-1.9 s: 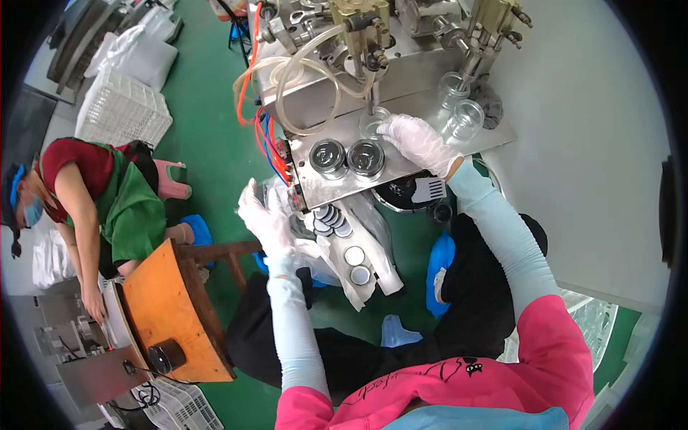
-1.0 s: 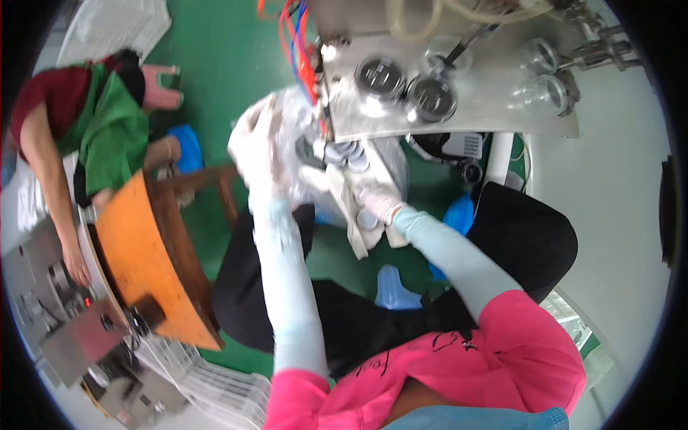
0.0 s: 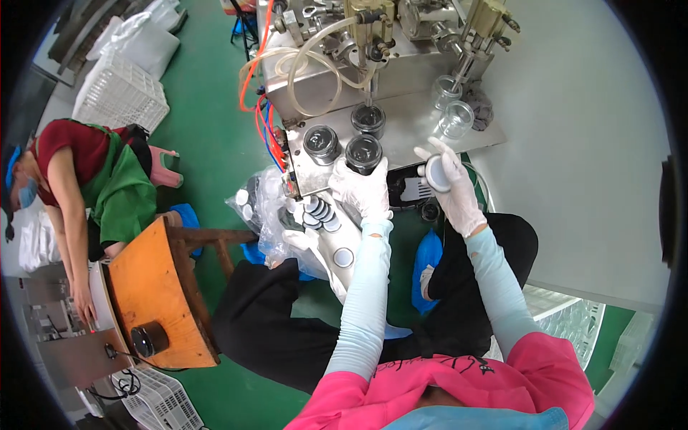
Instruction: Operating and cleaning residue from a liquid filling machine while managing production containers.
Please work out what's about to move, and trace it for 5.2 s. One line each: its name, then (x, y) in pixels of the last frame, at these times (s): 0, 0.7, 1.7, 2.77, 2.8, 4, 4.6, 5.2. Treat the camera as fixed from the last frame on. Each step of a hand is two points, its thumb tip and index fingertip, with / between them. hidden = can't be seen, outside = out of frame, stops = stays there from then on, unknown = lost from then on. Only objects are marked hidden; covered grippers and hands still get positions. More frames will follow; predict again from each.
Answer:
clear jar of black paste: (363, 155) (385, 263) (150, 310) (150, 307) (150, 307) hidden hidden hidden
clear jar of black paste: (321, 145) (321, 145) (321, 145) (324, 168) (327, 175) (149, 309) stops
clear round jar: (455, 120) (455, 120) (455, 120) (455, 120) (455, 120) (455, 120) (454, 130) (370, 127)
black lid with white liner: (437, 173) (397, 276) (142, 310) (141, 309) (141, 309) hidden hidden hidden
black lid with white liner: (343, 257) (343, 257) (343, 257) (377, 175) (371, 175) (139, 308) stops
left hand: (384, 162)/(344, 159) (411, 258)/(403, 225) (158, 301)/(134, 303) (347, 174)/(316, 151) (350, 183)/(316, 158) (153, 299)/(140, 297) (379, 138)/(343, 104) (299, 165)/(267, 145)
right hand: (448, 153)/(431, 145) (391, 287)/(356, 271) (347, 249)/(345, 246) (372, 195)/(368, 175) (373, 189)/(366, 161) (410, 183)/(405, 164) (458, 142)/(455, 131) (376, 136)/(377, 133)

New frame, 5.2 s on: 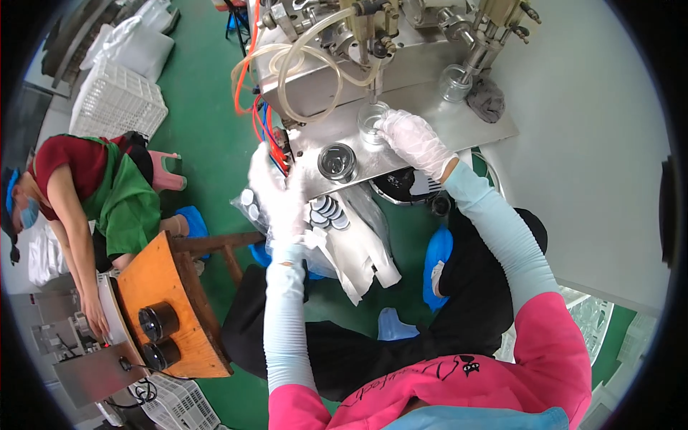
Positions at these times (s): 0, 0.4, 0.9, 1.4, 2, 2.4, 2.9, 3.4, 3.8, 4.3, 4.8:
black lid with white liner: hidden hidden hidden hidden hidden hidden (363, 262) (362, 253) (436, 194) (460, 163) (468, 167)
white cloth sheet: (356, 247) (356, 247) (359, 251) (361, 248) (335, 237) (333, 254) (342, 252) (360, 249) stops
pile of black and white lids: (327, 213) (327, 213) (327, 213) (327, 213) (325, 209) (332, 228) stops
left hand: (302, 169)/(266, 151) (288, 179)/(294, 176) (289, 181)/(296, 176) (289, 183)/(296, 175) (289, 181)/(292, 170) (292, 181)/(296, 172) (292, 181)/(296, 172) (230, 180)/(243, 174) (319, 169)/(311, 151) (324, 189)/(316, 169) (305, 207)/(300, 191)
right hand: (382, 133)/(383, 130) (380, 220)/(377, 217) (396, 265)/(391, 256) (389, 281)/(397, 279) (382, 242)/(383, 238) (388, 232)/(392, 229) (375, 240)/(370, 229) (367, 269)/(365, 265) (441, 183)/(438, 164) (478, 135)/(446, 134) (488, 138)/(454, 137)

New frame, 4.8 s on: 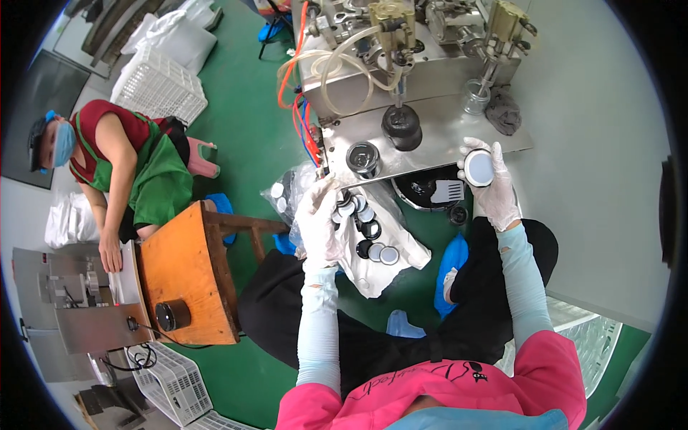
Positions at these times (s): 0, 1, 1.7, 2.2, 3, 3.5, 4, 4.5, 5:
clear round jar: (363, 160) (359, 166) (392, 311) (176, 275) (174, 267) stops
black lid with white liner: (478, 168) (358, 160) (386, 319) (168, 273) (164, 267) stops
left hand: (332, 192)/(329, 178) (372, 164)/(358, 148) (407, 313)/(413, 286) (189, 265)/(169, 263) (350, 195)/(356, 205) (372, 168)/(345, 137) (344, 163)/(330, 116) (348, 162)/(350, 148) (352, 159)/(350, 150)
right hand: (499, 143)/(468, 141) (352, 175)/(347, 155) (383, 341)/(357, 328) (428, 275)/(414, 228) (510, 259)/(505, 264) (563, 251)/(553, 260) (540, 186)/(534, 195) (503, 125)/(506, 103) (517, 120)/(523, 118)

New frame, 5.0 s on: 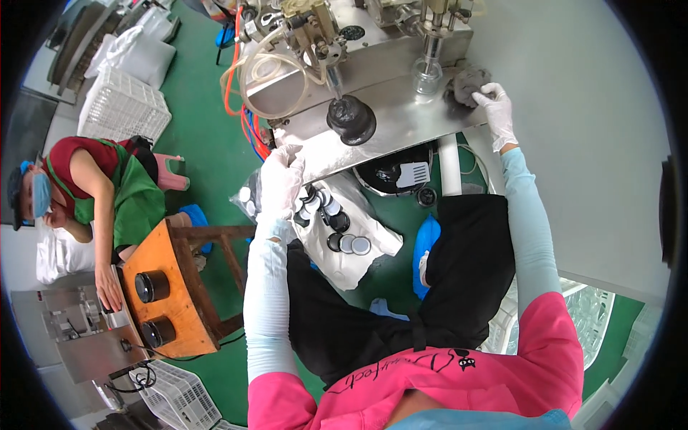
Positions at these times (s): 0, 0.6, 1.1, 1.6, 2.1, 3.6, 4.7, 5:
metal pot of black paste: (392, 173) (392, 173) (392, 173) (397, 187) (385, 190) (378, 187) stops
white slotted spatula: (414, 174) (414, 174) (414, 174) (414, 174) (404, 173) (410, 180) (412, 181) (404, 136)
crumpled grey rag: (468, 87) (454, 94) stops
left hand: (301, 158)/(299, 148) (298, 157)/(297, 149) (347, 231)/(358, 225) (383, 200)/(388, 199) (369, 209)/(365, 207) (361, 214)/(355, 211) stops
right hand: (475, 94)/(481, 91) (472, 89)/(475, 88) (434, 179)/(439, 181) (421, 176)/(422, 181) (418, 168)/(419, 169) (436, 170)/(445, 167) (437, 177)/(437, 171) (437, 132)/(436, 121)

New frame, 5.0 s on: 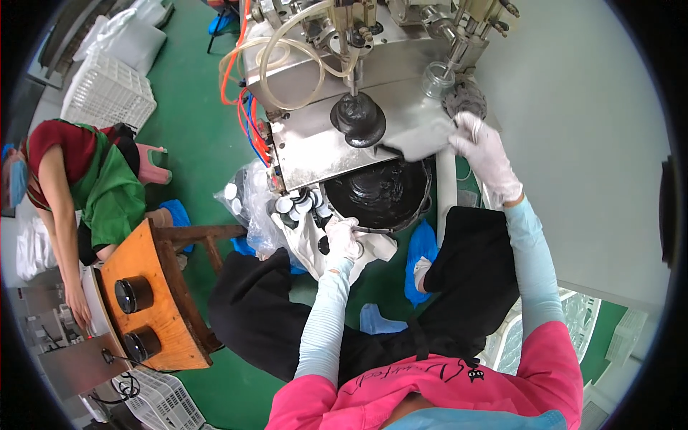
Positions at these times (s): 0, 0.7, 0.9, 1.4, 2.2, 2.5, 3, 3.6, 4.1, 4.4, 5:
clear round jar: (357, 116) (360, 123) (360, 126) (361, 135) (361, 146) (362, 149) (363, 150) hidden hidden hidden hidden
white slotted spatula: (417, 141) (362, 94) (363, 97) (372, 102) (367, 124) (369, 124) (366, 130) (367, 156) (370, 101) (358, 90) (373, 162)
left hand: (354, 221)/(349, 217) (351, 217)/(346, 213) (351, 220)/(346, 217) (350, 221)/(346, 219) (350, 226)/(344, 226) (352, 225)/(348, 224) (350, 226)/(348, 225) (352, 233)/(350, 232) (353, 233)/(347, 230) stops
right hand: (451, 139)/(450, 128) (384, 88)/(371, 78) (382, 90)/(370, 81) (395, 97)/(387, 87) (394, 118)/(384, 109) (395, 120)/(385, 111) (396, 126)/(384, 119) (401, 152)/(386, 147) (405, 107)/(396, 99) (382, 98)/(375, 91) (410, 164)/(394, 157)

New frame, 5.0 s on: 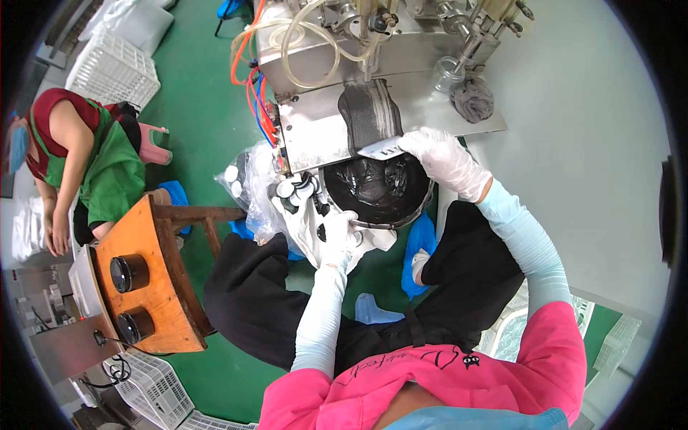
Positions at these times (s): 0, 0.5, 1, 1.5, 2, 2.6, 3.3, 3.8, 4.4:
white slotted spatula: (382, 148) (359, 95) (364, 119) (376, 178) (411, 189) (409, 151) (391, 109) (394, 171) (421, 186)
right hand: (418, 153)/(403, 146) (391, 102)/(383, 92) (393, 113)/(386, 109) (412, 182)/(397, 172) (435, 200)/(434, 192) (448, 156)/(441, 144) (420, 103)/(416, 101) (429, 176)/(421, 167) (447, 203)/(445, 192)

